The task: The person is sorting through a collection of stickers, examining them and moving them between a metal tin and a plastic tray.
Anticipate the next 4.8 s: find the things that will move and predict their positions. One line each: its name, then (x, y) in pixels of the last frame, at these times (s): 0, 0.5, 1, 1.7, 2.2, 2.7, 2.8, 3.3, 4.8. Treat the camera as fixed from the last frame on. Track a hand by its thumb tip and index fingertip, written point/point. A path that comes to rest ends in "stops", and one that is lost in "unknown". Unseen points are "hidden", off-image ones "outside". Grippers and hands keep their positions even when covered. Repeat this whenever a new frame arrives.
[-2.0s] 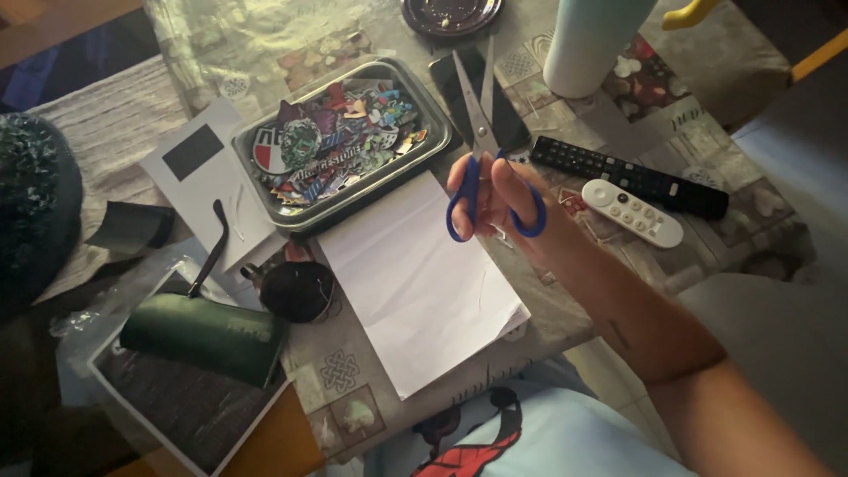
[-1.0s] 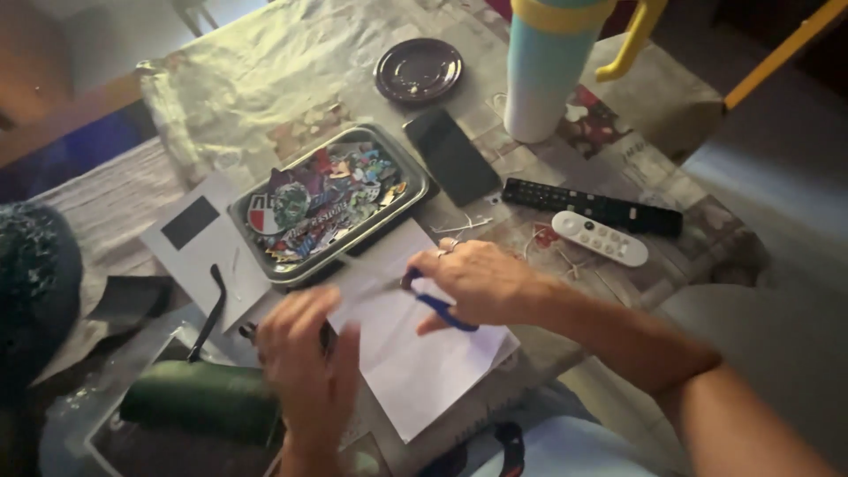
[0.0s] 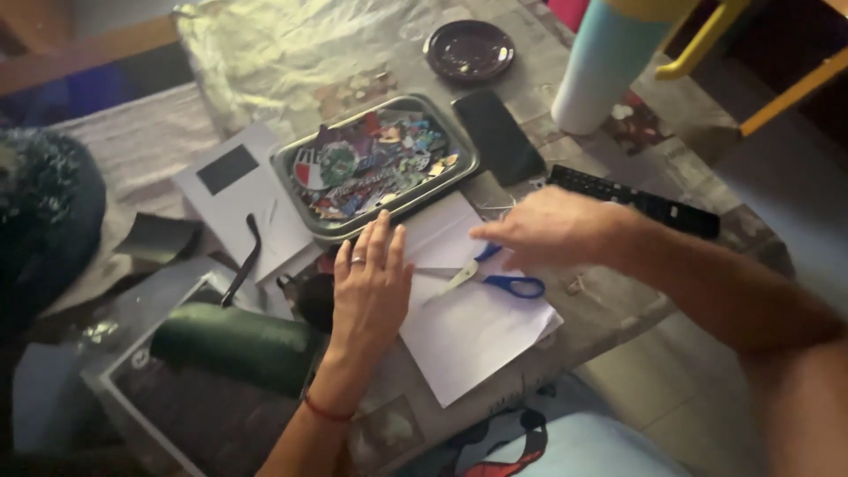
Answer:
small bunch of dark stickers: hidden hidden (404, 148) (411, 166) (431, 126) (441, 112) (449, 114) (466, 104) hidden
right hand: (507, 268)/(464, 231) (397, 127)/(395, 115) (404, 174)/(397, 149) (399, 164)/(395, 144) (432, 116)/(417, 97) (462, 96)/(440, 81) (465, 93)/(444, 78) (481, 81)/(462, 59) (392, 157)/(390, 99)

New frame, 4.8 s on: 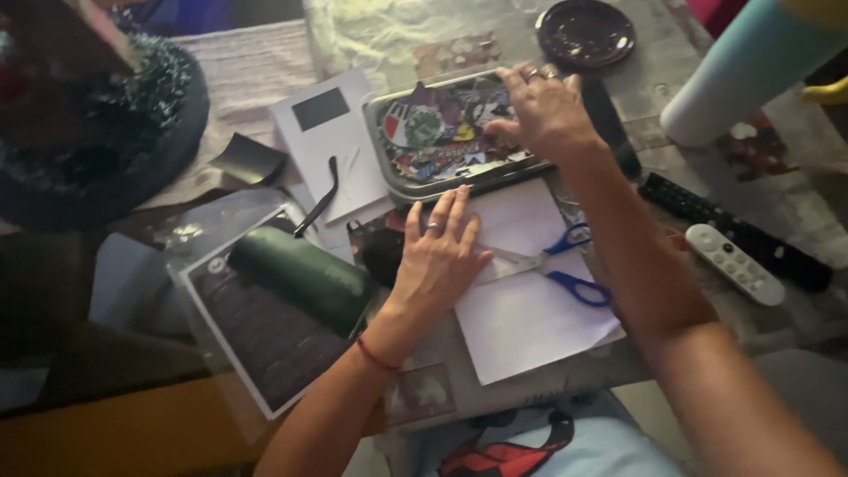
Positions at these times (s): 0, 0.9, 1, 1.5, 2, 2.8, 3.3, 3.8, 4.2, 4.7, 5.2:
right hand: (485, 128)/(497, 67) (458, 167)/(442, 141) (461, 169)/(448, 136) (431, 187)/(423, 121) (431, 150)/(432, 124) (400, 177)/(416, 122) (401, 167)/(413, 127) (434, 160)/(411, 154) (409, 136)/(382, 116) (402, 138)/(394, 121) (413, 144)/(412, 118)

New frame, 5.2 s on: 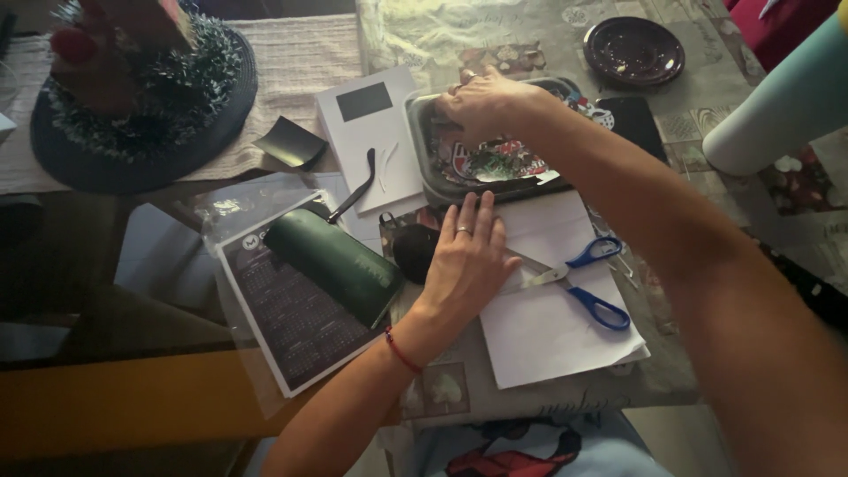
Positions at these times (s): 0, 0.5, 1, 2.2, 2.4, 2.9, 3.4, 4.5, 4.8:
large bunch of mixed stickers: hidden hidden hidden (484, 127) (485, 125) (487, 122) (485, 117) (492, 74) (530, 109)
right hand: (453, 142)/(454, 117) (444, 143)/(453, 108) (445, 138)/(461, 114) (450, 94)/(469, 107) (443, 101)/(478, 115) (460, 102)/(475, 114) (459, 76)/(454, 75) (534, 21)/(502, 29) (522, 66)/(520, 69)

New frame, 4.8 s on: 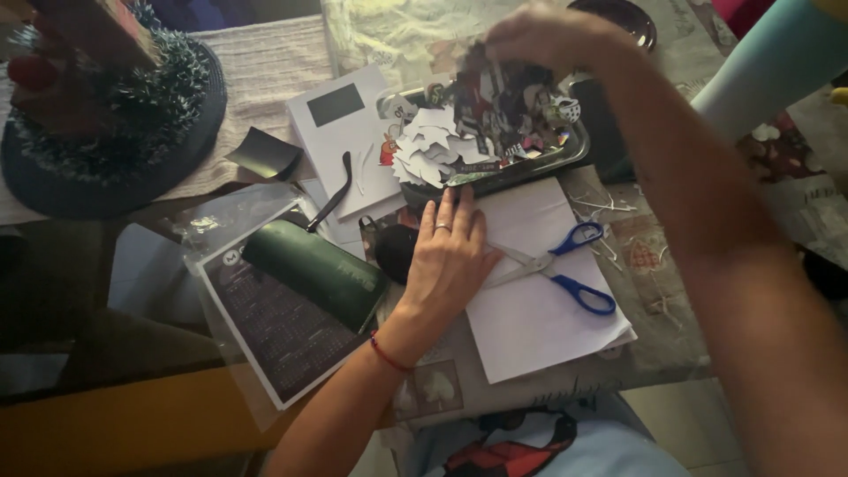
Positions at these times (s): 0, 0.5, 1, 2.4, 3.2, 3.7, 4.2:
clear plastic tray: (484, 135) (484, 135) (484, 135) (480, 132) (470, 122) (473, 108) (441, 108)
left hand: (502, 255)/(477, 212) (502, 254)/(476, 211) (503, 252)/(478, 213) (421, 195)/(383, 164) (398, 184)/(381, 143) (391, 173)/(367, 137) (366, 154)/(327, 128)
right hand: (491, 55)/(491, 59) (434, 146)/(433, 88) (423, 176)/(406, 116) (568, 105)/(563, 106) (556, 95)/(555, 101) (554, 92)/(539, 74) (533, 97)/(527, 67)

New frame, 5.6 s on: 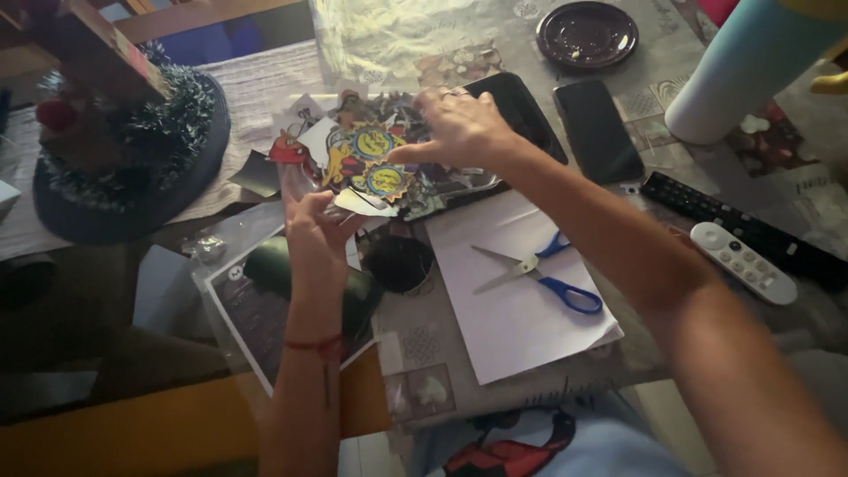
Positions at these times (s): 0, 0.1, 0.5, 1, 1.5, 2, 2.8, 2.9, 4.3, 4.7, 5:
clear plastic tray: (387, 152) (384, 153) (360, 162) (331, 166) (313, 168) (278, 162) (238, 165) (239, 163) (287, 157) (345, 166) (344, 168)
bunch of yellow sun stickers: (376, 162) (372, 163) (359, 167) (430, 137) (463, 135) (464, 119) (464, 119) (464, 119) (464, 119) hidden hidden
clump of colourful stickers: hidden hidden hidden hidden (255, 151) (255, 151) (255, 151) (255, 151) (255, 151) (255, 151) (342, 166)
left hand: (329, 189)/(307, 166) (327, 195)/(298, 167) (315, 217)/(267, 192) (309, 220)/(255, 189) (297, 224)/(240, 192) (264, 227)/(206, 199) (228, 235)/(164, 215) (230, 234)/(170, 215) (266, 224)/(215, 201) (310, 230)/(263, 188) (311, 230)/(263, 189)
right hand: (388, 161)/(415, 114) (379, 168)/(409, 123) (368, 173)/(393, 121) (438, 134)/(434, 98) (470, 131)/(469, 92) (438, 183)/(426, 164) (426, 197)/(414, 182) (422, 199)/(408, 184) (469, 158)/(462, 148) (413, 132)/(404, 117) (395, 168)/(394, 123)

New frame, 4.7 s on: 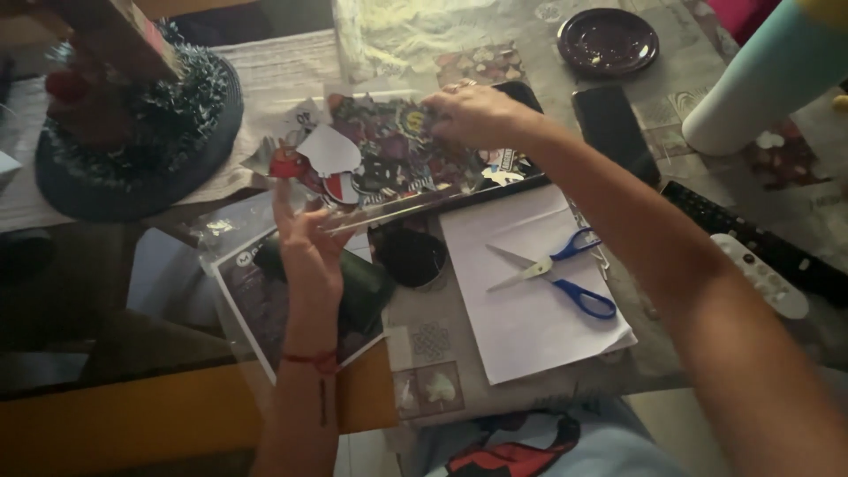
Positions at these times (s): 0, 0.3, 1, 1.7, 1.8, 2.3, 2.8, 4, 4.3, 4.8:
clear plastic tray: (364, 156) (363, 158) (340, 153) (309, 154) (294, 151) (246, 148) stops
clump of colourful stickers: (398, 143) (394, 144) (398, 147) (478, 142) (483, 142) (472, 150) (455, 156) stops
left hand: (326, 218)/(280, 173) (327, 218)/(280, 174) (318, 212)/(258, 175) (292, 214)/(237, 172) (286, 217)/(227, 173) (245, 225)/(176, 190) (227, 220)/(185, 197) (229, 219)/(180, 200) (230, 226)/(166, 202) (228, 227)/(166, 205)
right hand: (433, 127)/(424, 111) (413, 161)/(413, 117) (425, 135)/(428, 108) (492, 117)/(484, 100) (499, 118)/(493, 98) (489, 125)/(484, 107) (435, 171)/(428, 142) (450, 129)/(467, 136) (484, 148)/(489, 109) (470, 177)/(468, 127)

